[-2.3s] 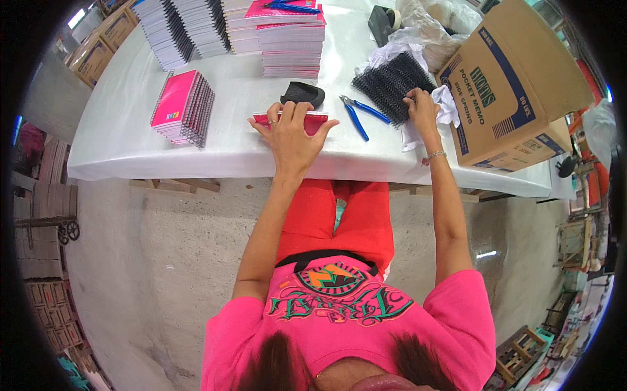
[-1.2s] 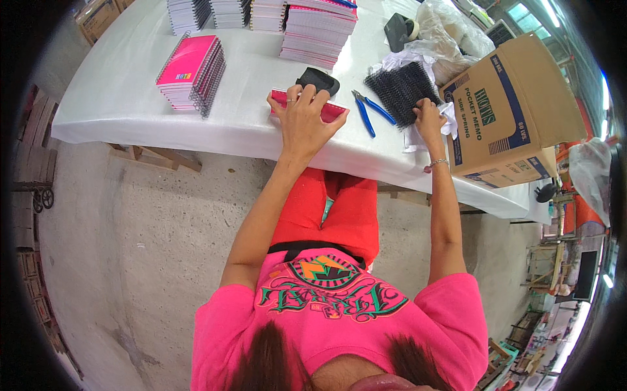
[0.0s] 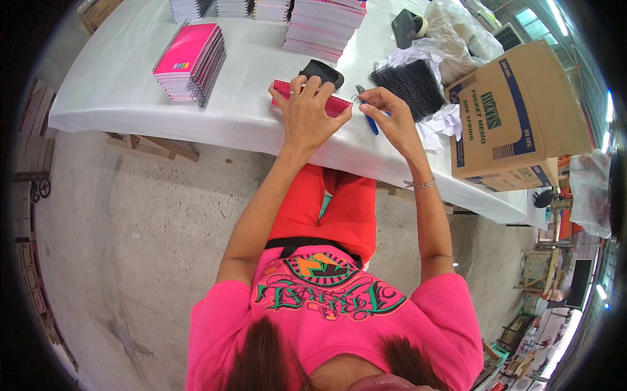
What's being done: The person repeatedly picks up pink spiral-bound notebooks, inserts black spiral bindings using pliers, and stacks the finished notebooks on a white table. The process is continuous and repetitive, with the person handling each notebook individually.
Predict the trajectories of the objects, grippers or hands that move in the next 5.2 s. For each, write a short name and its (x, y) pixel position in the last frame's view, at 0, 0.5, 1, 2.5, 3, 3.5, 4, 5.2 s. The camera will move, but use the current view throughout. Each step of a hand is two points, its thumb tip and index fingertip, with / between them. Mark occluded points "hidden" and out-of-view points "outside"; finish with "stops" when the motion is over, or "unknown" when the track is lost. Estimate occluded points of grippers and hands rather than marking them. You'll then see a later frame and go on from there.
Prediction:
pink pocket notebook: (312, 100) (313, 98) (312, 97) (270, 98) (283, 101) (287, 100) (293, 97) (303, 95)
black spiral coil: (378, 113) (376, 111) (375, 110) (337, 115) (335, 129) (337, 116) (331, 106) (320, 92)
black rounded pad tool: (322, 74) (322, 74) (322, 74) (330, 84) (324, 97) (340, 83) (351, 82) (323, 82)
left hand: (346, 107)/(332, 94) (346, 106)/(332, 92) (347, 106)/(331, 90) (273, 95)/(258, 80) (295, 108)/(269, 77) (297, 108)/(274, 76) (304, 105)/(272, 56) (312, 101)/(286, 60)
right hand: (362, 108)/(364, 100) (358, 108)/(361, 98) (358, 102)/(359, 100) (322, 101)/(337, 88) (337, 100)/(330, 95) (333, 94)/(334, 79) (338, 89)/(347, 73) (319, 81)/(332, 87)

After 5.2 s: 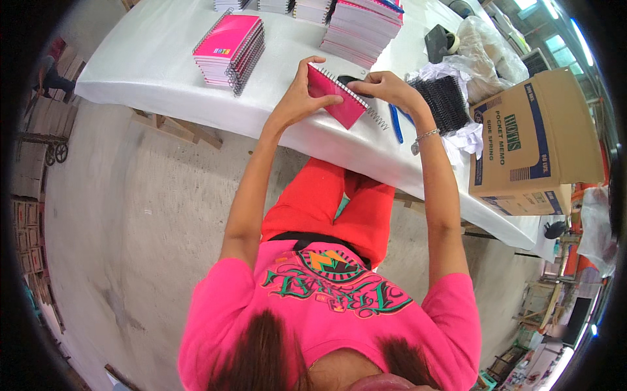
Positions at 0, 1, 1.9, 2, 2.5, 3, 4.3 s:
pink pocket notebook: (336, 96) (338, 97) (335, 91) (334, 90) (337, 91) (339, 91) (213, 26)
black spiral coil: (353, 96) (348, 92) (343, 78) (343, 77) (344, 79) (345, 78) (238, 14)
black rounded pad tool: (357, 86) (352, 88) (350, 72) stops
blue-handled pliers: (398, 117) (398, 117) (413, 108) (408, 106) (326, 107) (328, 113) (401, 117)
left hand: (344, 103)/(323, 61) (343, 105)/(324, 63) (319, 81)/(317, 74) (317, 82)/(317, 73) (307, 85)/(316, 75) (307, 88)/(313, 77) outside
right hand: (352, 85)/(363, 93) (353, 84)/(350, 89) (398, 122)/(421, 107) (388, 120)/(415, 102) (311, 131)/(328, 96) (322, 112)/(309, 109) (394, 124)/(401, 112)

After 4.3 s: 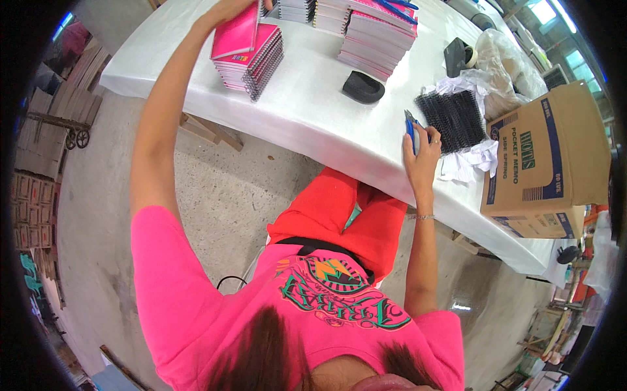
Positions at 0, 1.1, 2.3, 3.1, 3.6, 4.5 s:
pink pocket notebook: (236, 31) (252, 41) stops
pink pocket notebook: (384, 7) (384, 7) outside (386, 104) (396, 125) (381, 120)
black spiral coil: (259, 22) (268, 47) stops
blue-handled pliers: (396, 8) (396, 8) (423, 2) (405, 12) stops
left hand: (260, 3)/outside (304, 6)/(305, 7) outside (388, 101)/(394, 89) (372, 116)/(382, 103) (409, 139)/(394, 109)
right hand: (409, 138)/(417, 126) (420, 111)/(427, 101) (432, 18)/(436, 18) (385, 104)/(394, 82) (399, 128)/(412, 116) (463, 137)/(475, 124)

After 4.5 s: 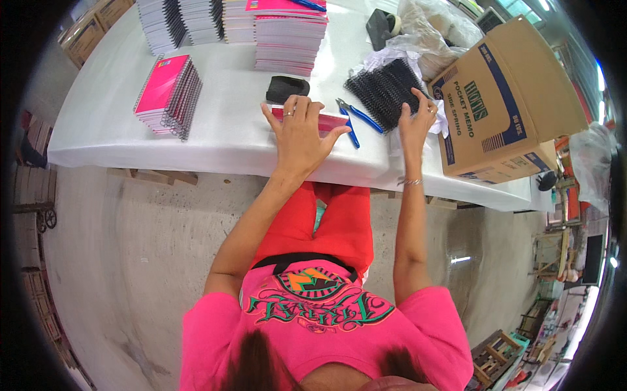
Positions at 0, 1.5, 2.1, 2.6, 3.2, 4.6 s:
pink pocket notebook: (310, 119) (308, 118) (308, 116) (310, 115) (306, 116) (269, 127)
black spiral coil: hidden (423, 107) (374, 138) (371, 130) (368, 124) (328, 143)
black rounded pad tool: (288, 90) (288, 90) (288, 90) (288, 90) (288, 90) (312, 104)
left hand: (344, 129)/(319, 104) (344, 124)/(319, 112) (343, 123)/(319, 109) (343, 123)/(318, 106) (332, 121)/(317, 105) (276, 133)/(250, 98)
right hand: (401, 105)/(410, 89) (428, 98)/(427, 94) (357, 121)/(360, 111) (351, 122)/(350, 114) (346, 115)/(349, 113) (323, 101)/(321, 105)

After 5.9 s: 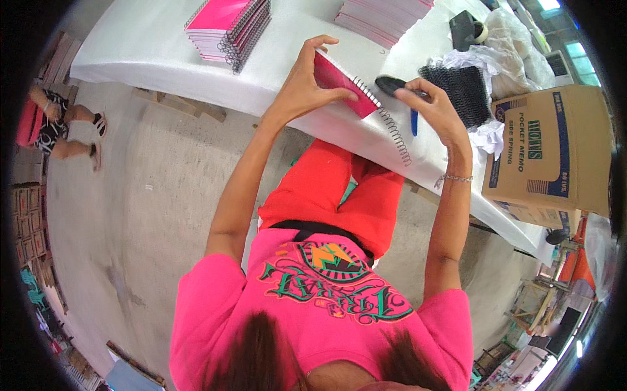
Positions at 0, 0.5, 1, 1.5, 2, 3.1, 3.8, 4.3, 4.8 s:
pink pocket notebook: (345, 85) (353, 82) (352, 80) (355, 80) (364, 79) (369, 81) (363, 73) outside outside
black spiral coil: (386, 117) (379, 92) (370, 79) (364, 72) (373, 69) (374, 72) (370, 53) outside outside
black rounded pad tool: (397, 88) (405, 79) (386, 76) (376, 72) (364, 56) stops
blue-handled pliers: (416, 114) (416, 114) (416, 114) (416, 114) (423, 105) (342, 95) (391, 114) (410, 99) (410, 99)
left hand: (355, 100)/(333, 40) (358, 94)/(336, 35) (357, 90)/(336, 30) (361, 91)/(336, 34) (346, 65)/(335, 51) (331, 73)/(346, 60) (334, 63)/(336, 44) outside outside
right hand: (403, 95)/(404, 99) (395, 87)/(404, 87) (382, 70)/(389, 74) (374, 74)/(380, 71) (411, 110)/(432, 97) (328, 118)/(350, 85) (380, 111)/(382, 94) (400, 101)/(410, 88) (399, 101)/(410, 88)

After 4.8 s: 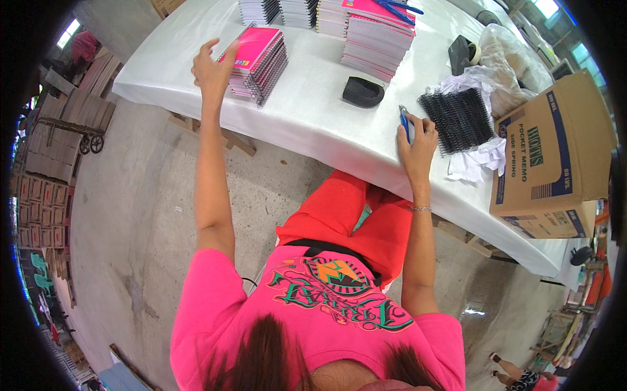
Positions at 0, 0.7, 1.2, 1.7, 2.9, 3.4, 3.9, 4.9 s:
pink pocket notebook: (380, 9) (380, 9) (375, 4) outside (379, 118) (375, 117) (371, 117) hidden
left hand: (241, 46)/(218, 40) outside outside/(343, 1) outside (360, 119)/(376, 109) (374, 126)/(377, 112) (396, 133)/(381, 113) unknown
right hand: (401, 129)/(409, 116) (397, 128)/(406, 115) (399, 23)/(397, 10) (399, 17)/(401, 8) (457, 132)/(468, 129) (449, 137)/(456, 138) (452, 134)/(459, 132) (456, 126)/(463, 109)

